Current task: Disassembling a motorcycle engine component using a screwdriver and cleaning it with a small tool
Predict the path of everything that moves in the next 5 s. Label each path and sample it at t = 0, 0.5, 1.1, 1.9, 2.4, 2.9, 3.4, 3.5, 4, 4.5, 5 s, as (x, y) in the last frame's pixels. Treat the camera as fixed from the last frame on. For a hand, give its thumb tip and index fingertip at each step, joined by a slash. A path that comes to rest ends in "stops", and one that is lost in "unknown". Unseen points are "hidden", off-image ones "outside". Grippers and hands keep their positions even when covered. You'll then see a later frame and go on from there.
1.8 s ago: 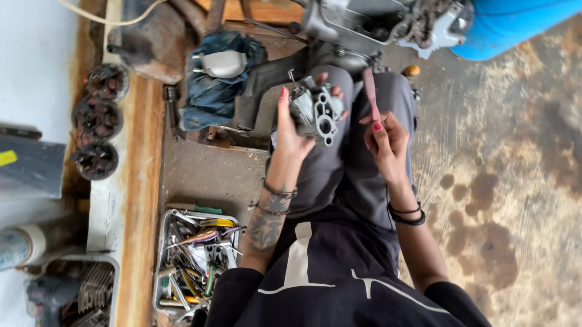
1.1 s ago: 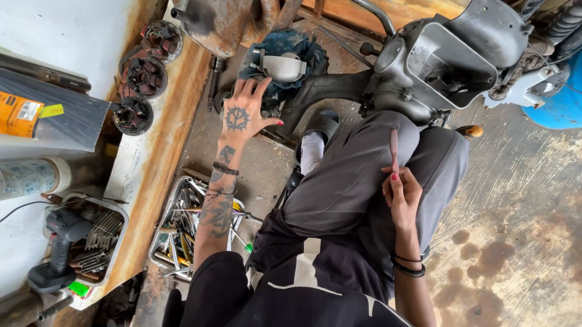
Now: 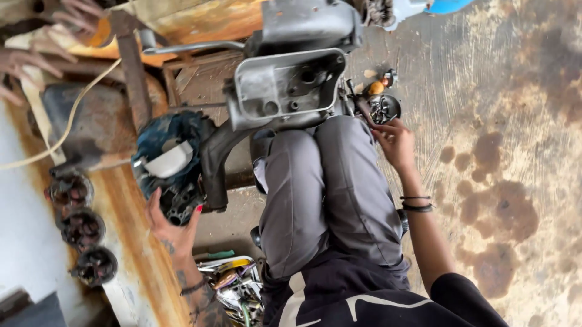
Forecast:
pink toothbrush: (366, 114) (369, 131) (403, 93) hidden hidden hidden hidden hidden hidden hidden hidden
left hand: (198, 207)/(159, 191) (197, 208)/(158, 193) (197, 208)/(159, 194) (202, 210)/(161, 198) (202, 211)/(162, 198) (220, 192)/(173, 181) (239, 196)/(205, 180) (242, 196)/(208, 180) (255, 173)/(235, 153) (296, 83)/(297, 50) (291, 71)/(289, 39)
right hand: (373, 133)/(375, 126) (374, 145)/(375, 142) (387, 103)/(392, 100) (365, 119)/(384, 105) (374, 120)/(385, 116) (342, 98)/(341, 85) (305, 74)/(303, 78) (304, 76)/(301, 79) (301, 72)/(299, 74) (309, 76)/(301, 74) (310, 71)/(311, 75)

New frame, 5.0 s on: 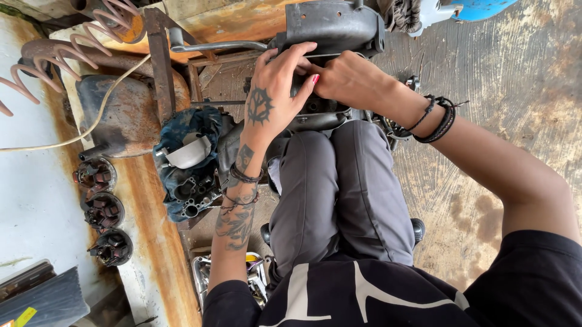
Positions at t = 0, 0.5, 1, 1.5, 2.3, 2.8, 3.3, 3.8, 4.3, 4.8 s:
black and orange screwdriver: (389, 107) (389, 107) (389, 107) (396, 101) (409, 92) (463, 74) (381, 65) (369, 67) stops
flat grey gasket: hidden hidden (330, 76) (321, 67) (290, 72) hidden hidden hidden hidden hidden
left hand: (312, 76)/(314, 45) (313, 76)/(312, 46) (313, 73)/(310, 45) (309, 73)/(312, 64) (290, 65)/(291, 56) (308, 64)/(309, 58) (300, 83)/(301, 74) (294, 82)/(291, 90) (314, 81)/(330, 57) (338, 85)/(354, 60)
right hand: (332, 76)/(333, 79) (334, 81)/(337, 85) (346, 82)/(333, 63) (325, 75)/(314, 34) (406, 87)/(418, 82) (500, 75)/(508, 42) (387, 63)/(397, 37) (370, 64)/(376, 38) (367, 66)/(373, 40) (361, 70)/(368, 42)

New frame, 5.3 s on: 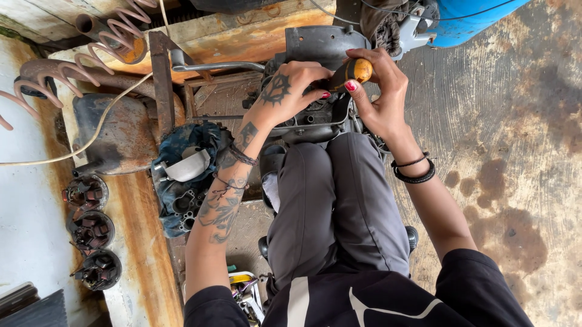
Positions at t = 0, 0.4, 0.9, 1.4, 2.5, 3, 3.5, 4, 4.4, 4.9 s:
black and orange screwdriver: (348, 75) (349, 75) (349, 73) (341, 85) (344, 74) (345, 76) (342, 78) (336, 73) (333, 75) (338, 81)
right hand: (343, 80)/(349, 54) (344, 79)/(349, 54) (349, 80)/(363, 45) (340, 100)/(343, 72) (308, 136)/(299, 125) (279, 133)/(285, 119) (335, 166)/(329, 147) (403, 152)/(400, 148) (410, 139)/(410, 131) (333, 104)/(355, 64)

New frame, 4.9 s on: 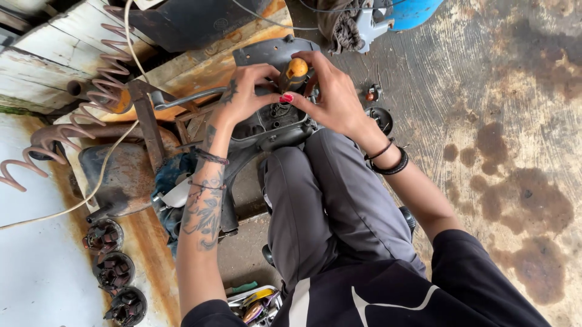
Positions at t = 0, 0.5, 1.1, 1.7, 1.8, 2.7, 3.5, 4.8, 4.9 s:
left hand: (281, 100)/(282, 83) (282, 104)/(286, 84) (294, 102)/(285, 83) (289, 102)/(291, 81) (291, 101)/(290, 80) (291, 98)/(294, 77) (291, 103)/(293, 76) (294, 105)/(290, 85) (290, 104)/(289, 82)
right hand: (289, 97)/(298, 58) (302, 85)/(286, 63) (290, 80)/(299, 58) (287, 76)/(302, 60) (287, 74)/(305, 61) (284, 71)/(307, 60) (291, 79)/(305, 63) (282, 84)/(286, 67) (282, 77)/(301, 68)

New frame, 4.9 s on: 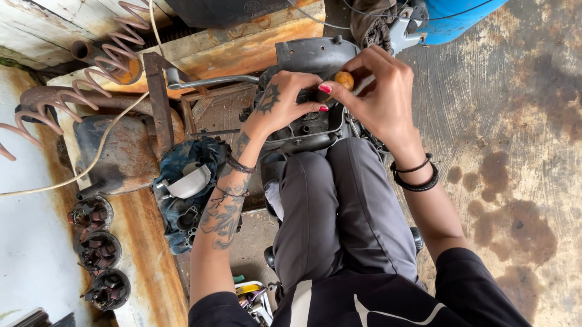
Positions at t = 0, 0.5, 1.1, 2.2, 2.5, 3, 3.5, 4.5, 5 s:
right hand: (323, 84)/(346, 77) (351, 95)/(332, 78) (339, 91)/(341, 70) (349, 91)/(341, 74) (344, 103)/(332, 85) (355, 94)/(341, 72) (335, 79)/(365, 77) (344, 91)/(359, 76) (359, 98)/(332, 84)

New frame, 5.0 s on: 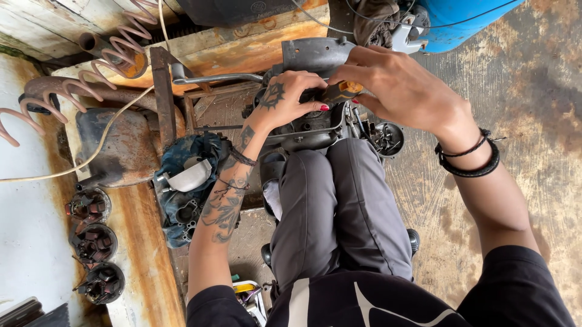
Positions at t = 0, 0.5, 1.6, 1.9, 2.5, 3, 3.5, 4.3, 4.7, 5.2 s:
black and orange screwdriver: (341, 91) (344, 82) (342, 77) (344, 81) (345, 82) (350, 79) (349, 79) (347, 81) (349, 83) (350, 85)
right hand: (363, 98)/(337, 85) (339, 74)/(364, 81) (331, 86)/(343, 57) (336, 87)/(351, 65) (336, 85)/(353, 67) (343, 82)/(358, 64) (334, 80)/(355, 70) (334, 78)/(356, 67) (334, 82)/(357, 72) (332, 82)/(358, 75)

